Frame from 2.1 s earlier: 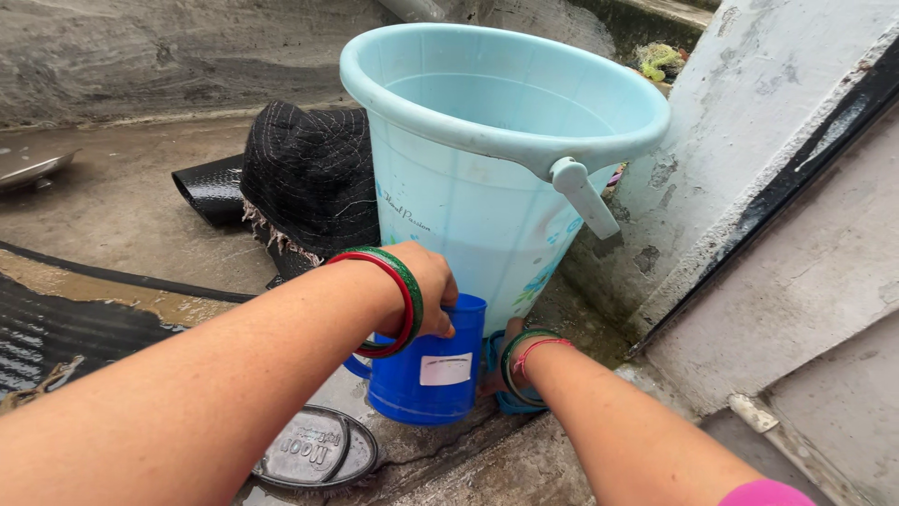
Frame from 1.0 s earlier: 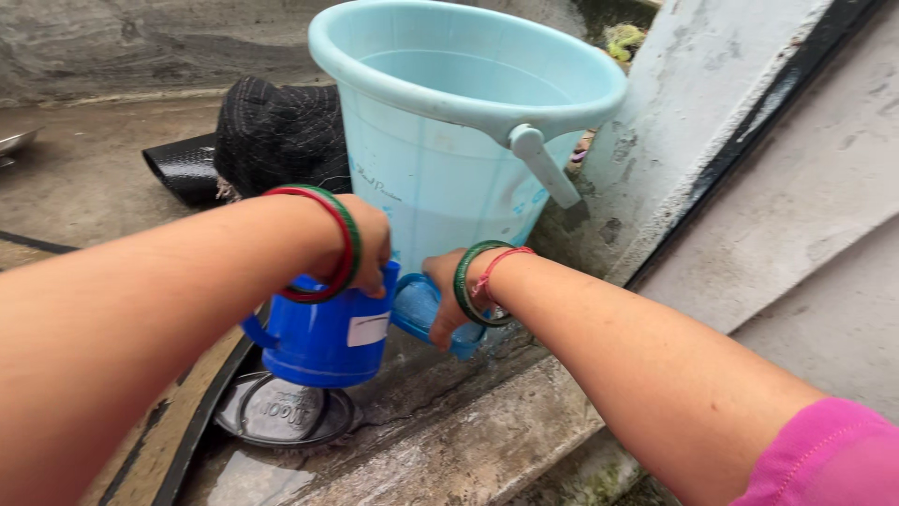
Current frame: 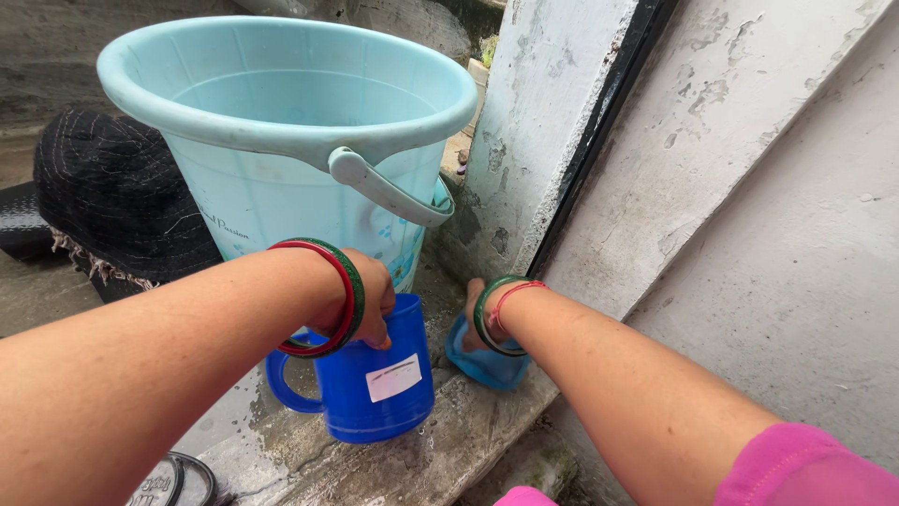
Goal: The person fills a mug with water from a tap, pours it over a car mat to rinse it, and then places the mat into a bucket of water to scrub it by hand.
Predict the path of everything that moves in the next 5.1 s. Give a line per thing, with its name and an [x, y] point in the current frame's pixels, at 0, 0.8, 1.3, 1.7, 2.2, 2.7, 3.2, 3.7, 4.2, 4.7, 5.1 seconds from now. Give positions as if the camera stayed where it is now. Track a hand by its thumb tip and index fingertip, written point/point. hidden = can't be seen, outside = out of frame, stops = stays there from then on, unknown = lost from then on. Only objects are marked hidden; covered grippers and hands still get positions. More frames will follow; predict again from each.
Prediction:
blue plastic mug: [372, 371] [10, 326] outside outside outside outside outside outside [183, 16] [231, 91] [203, 69]
blue soap dish: [487, 354] [440, 342] [395, 331] stops
light blue floral bucket: [295, 183] [295, 183] [240, 185] [229, 212] [212, 216] [204, 201] [243, 224] [243, 224] [252, 269] [246, 235] [241, 232]
left hand: [380, 351]/[370, 334] [43, 274]/[70, 245] outside outside outside outside outside outside [90, 164]/[0, 35] [34, 258]/[37, 179] [123, 166]/[139, 166]
right hand: [472, 361]/[490, 307] [117, 174]/[100, 25] [177, 150]/[194, 134] [249, 200]/[243, 181] outside/[66, 160] [157, 205]/[136, 201] [241, 238]/[236, 166] outside [228, 118]/[288, 41] [203, 132]/[284, 107] [173, 120]/[248, 112]

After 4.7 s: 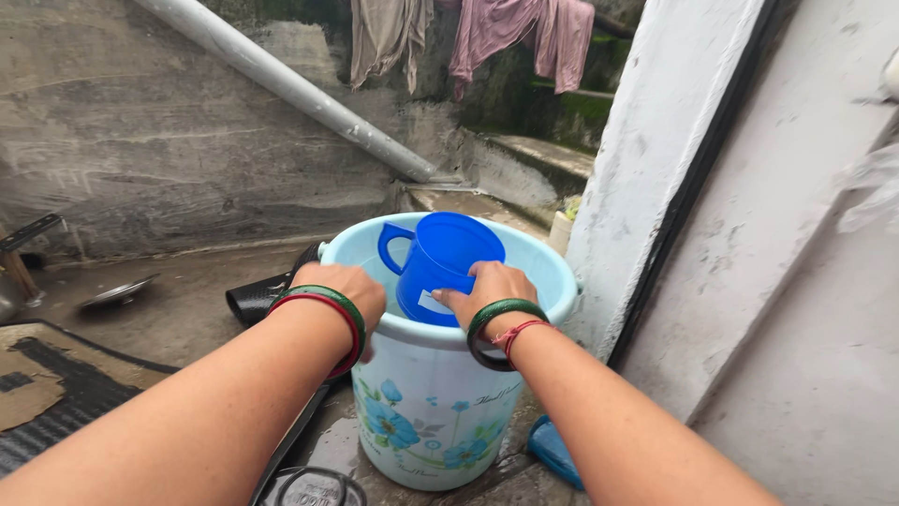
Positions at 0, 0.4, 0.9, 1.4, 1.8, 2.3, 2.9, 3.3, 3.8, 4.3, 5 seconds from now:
blue plastic mug: [449, 270] [441, 262] [451, 297] [309, 184] [134, 303] outside [156, 277] [493, 228] outside hidden hidden
light blue floral bucket: [440, 358] [432, 354] [421, 382] [407, 385] stops
left hand: [359, 369]/[357, 323] [388, 313]/[390, 310] [453, 420]/[430, 390] [284, 238]/[263, 121] [130, 334]/[150, 294] outside [149, 324]/[179, 297] [471, 260]/[495, 237] outside outside [835, 433]/[821, 407]
right hand: [434, 296]/[475, 276] [424, 291]/[458, 282] [462, 333]/[483, 300] [295, 241]/[354, 211] [191, 345]/[186, 248] [170, 483]/[163, 414] [182, 360]/[192, 291] [486, 270]/[538, 227] outside unknown

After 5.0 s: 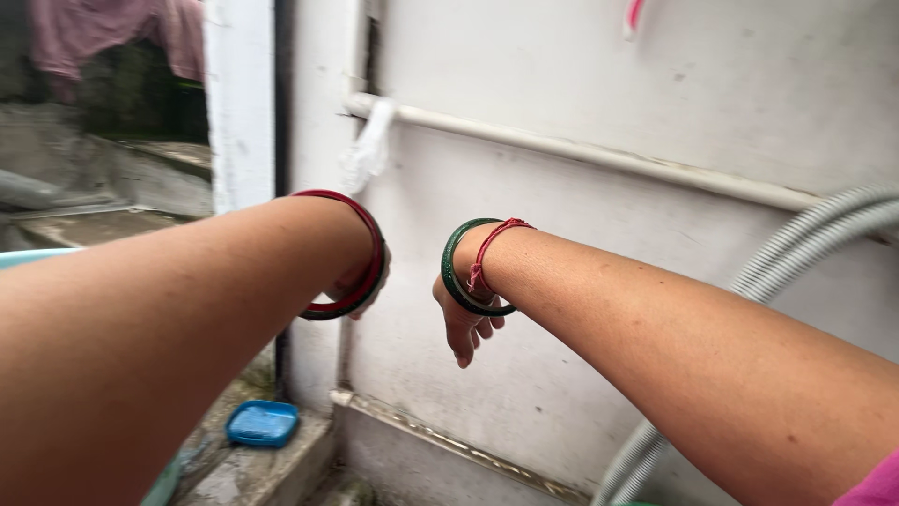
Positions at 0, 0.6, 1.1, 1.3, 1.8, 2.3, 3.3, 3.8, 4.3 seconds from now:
left hand: [342, 313]/[346, 303] [73, 248]/[109, 246] outside outside outside outside outside outside outside
right hand: [471, 369]/[478, 346] [198, 253]/[197, 236] outside outside outside outside outside outside outside

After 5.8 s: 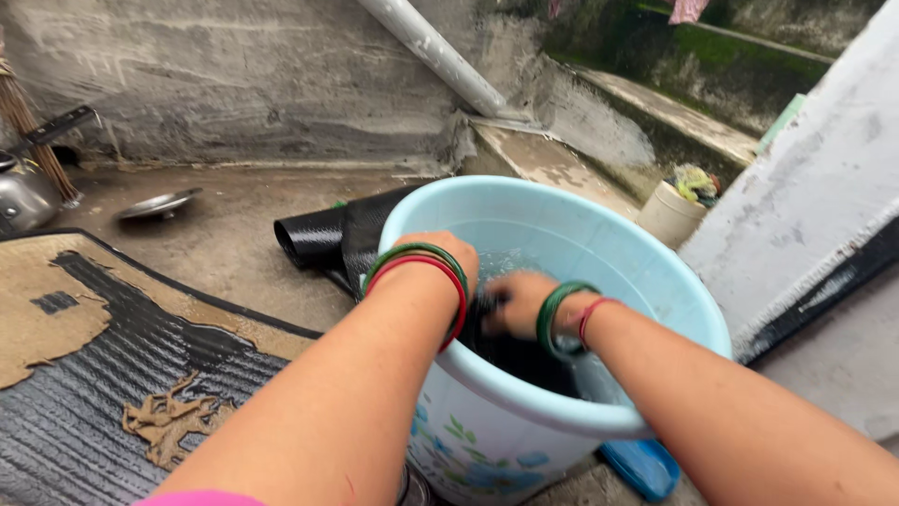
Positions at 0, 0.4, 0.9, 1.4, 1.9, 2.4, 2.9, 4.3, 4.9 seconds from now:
black fringed cloth mat: [520, 351] [511, 320] [494, 368] [508, 357] [504, 360] [469, 350] [488, 338] [467, 229] [480, 157]
left hand: [447, 294]/[448, 277] [442, 285]/[442, 266] [444, 286]/[445, 274] [447, 275]/[447, 270] [450, 279]/[449, 272] [437, 290]/[440, 277] [451, 262]/[466, 227] [496, 122]/[469, 120] outside
right hand: [489, 329]/[483, 306] [507, 313]/[505, 278] [498, 397]/[463, 369] [511, 384]/[495, 360] [484, 336]/[481, 317] [478, 373]/[483, 361] [489, 306]/[500, 310] [484, 287]/[517, 219] [521, 159]/[551, 128]

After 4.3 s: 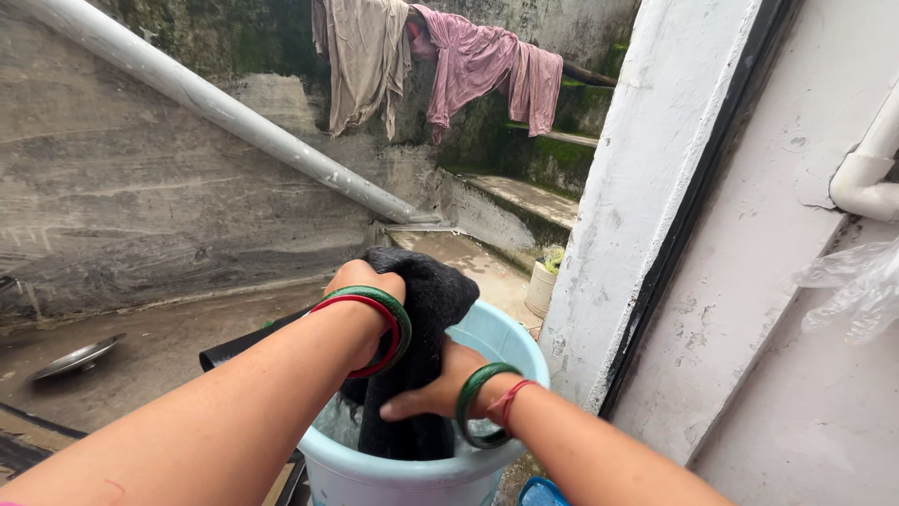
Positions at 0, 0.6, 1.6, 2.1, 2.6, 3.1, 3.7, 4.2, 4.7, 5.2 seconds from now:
black fringed cloth mat: [414, 351] [410, 291] [266, 363] outside stops
black rubber car mat: [289, 384] [289, 384] [289, 384] [289, 384] [289, 384] [289, 384] [282, 392] [285, 395] [214, 340] [185, 277]
left hand: [384, 285]/[370, 282] [364, 207]/[346, 196] [145, 292]/[140, 296] [277, 374]/[302, 360] [281, 347]/[301, 339] [266, 366]/[259, 362] [294, 395]/[286, 419] [306, 406]/[302, 433] [258, 335]/[261, 340] [264, 274]/[220, 232]
right hand: [390, 415]/[422, 349] [394, 315]/[420, 284] [206, 407]/[258, 367] [286, 394]/[296, 364] [274, 357]/[292, 352] [266, 389]/[273, 376] [272, 394]/[287, 388] [276, 386]/[288, 381] [265, 378]/[283, 315] [273, 279]/[284, 263]

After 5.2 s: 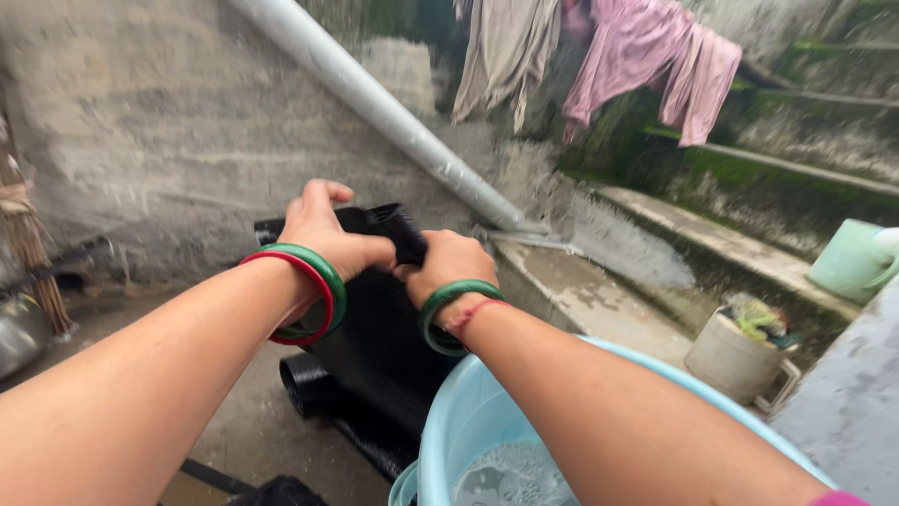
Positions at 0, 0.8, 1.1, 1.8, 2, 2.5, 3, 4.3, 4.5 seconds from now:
black rubber car mat: [382, 323] [737, 53] outside [755, 375] [772, 496] [627, 460] [607, 472] outside outside
left hand: [387, 264]/[336, 195] [733, 213]/[484, 67] [866, 369]/[611, 184] [550, 297]/[432, 151] [596, 329]/[424, 90] [500, 292]/[344, 157] [643, 487]/[625, 409] [512, 458]/[509, 381] [523, 405]/[527, 378]
right hand: [399, 273]/[412, 251] outside outside [716, 92]/[729, 40] [582, 210]/[569, 152] [654, 482]/[609, 317] outside/[632, 501] [625, 459]/[609, 394] [602, 444]/[592, 378]

